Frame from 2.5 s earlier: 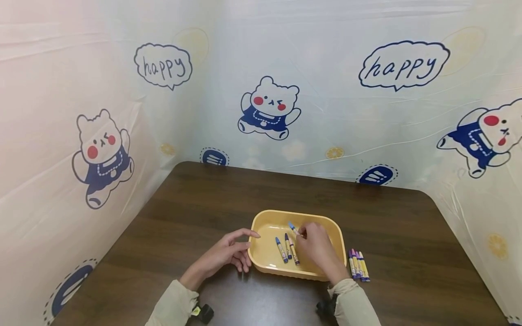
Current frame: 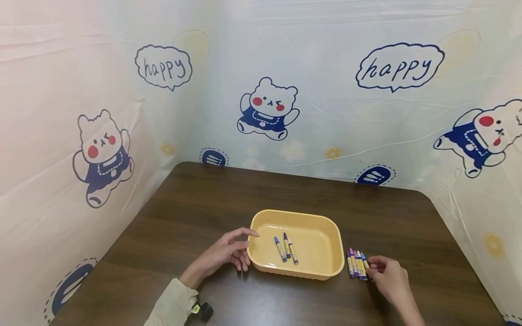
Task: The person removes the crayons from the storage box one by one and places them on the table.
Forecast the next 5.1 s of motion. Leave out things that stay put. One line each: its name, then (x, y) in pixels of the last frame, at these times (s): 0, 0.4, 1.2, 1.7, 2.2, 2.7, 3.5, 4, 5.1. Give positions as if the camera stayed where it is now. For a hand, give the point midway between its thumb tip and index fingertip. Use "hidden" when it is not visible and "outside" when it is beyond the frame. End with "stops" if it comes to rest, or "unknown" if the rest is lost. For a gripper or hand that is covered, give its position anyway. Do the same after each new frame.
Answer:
right hand: (361, 267) (359, 268) (360, 267) (354, 249) (322, 236) (280, 243) (278, 249) (278, 246) (291, 253)

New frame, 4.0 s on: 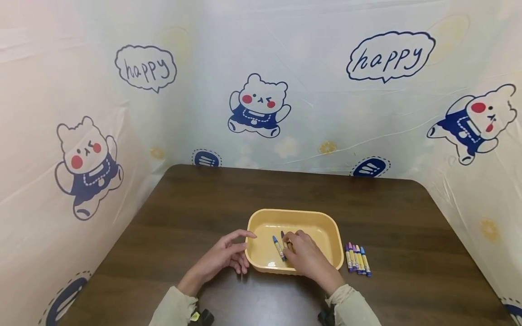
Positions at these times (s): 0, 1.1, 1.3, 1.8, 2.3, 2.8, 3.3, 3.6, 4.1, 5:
pale peach crayon: (290, 247) (294, 247) (295, 247) (300, 240) (319, 237) (359, 243) (375, 255) (372, 259) (369, 262) (370, 264)
right hand: (276, 246) (289, 252) (291, 250) (290, 240) (310, 236) (350, 242) (367, 252) (365, 256) (361, 259) (295, 240)

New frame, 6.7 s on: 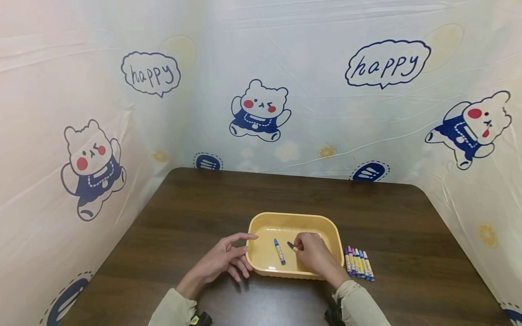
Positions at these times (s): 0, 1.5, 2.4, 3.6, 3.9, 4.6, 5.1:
dark blue crayon: (295, 248) (348, 241) (381, 263) (374, 266) stops
right hand: (289, 251) (340, 239) (375, 262) (365, 263) (365, 255) (331, 230) (285, 235)

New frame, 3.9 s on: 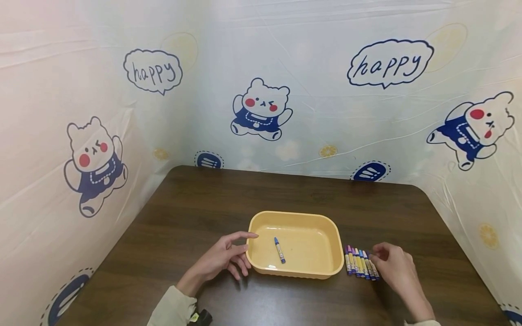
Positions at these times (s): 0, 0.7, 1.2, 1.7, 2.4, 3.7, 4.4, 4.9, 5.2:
blue crayon: (280, 250) (280, 250) (280, 250) (278, 247) (276, 244) (278, 239) (292, 233) (309, 239) (330, 243)
right hand: (365, 255) (331, 229) (285, 234) (265, 242) (270, 245) (272, 242) (284, 233) (299, 237) (321, 239)

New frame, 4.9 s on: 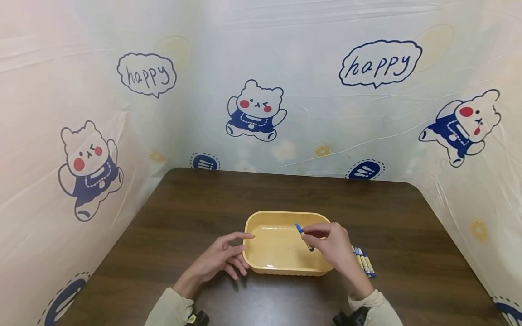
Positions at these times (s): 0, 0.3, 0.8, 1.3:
blue crayon: (304, 237) (325, 241) (369, 248) (373, 261)
right hand: (295, 236) (316, 238) (361, 246) (365, 260)

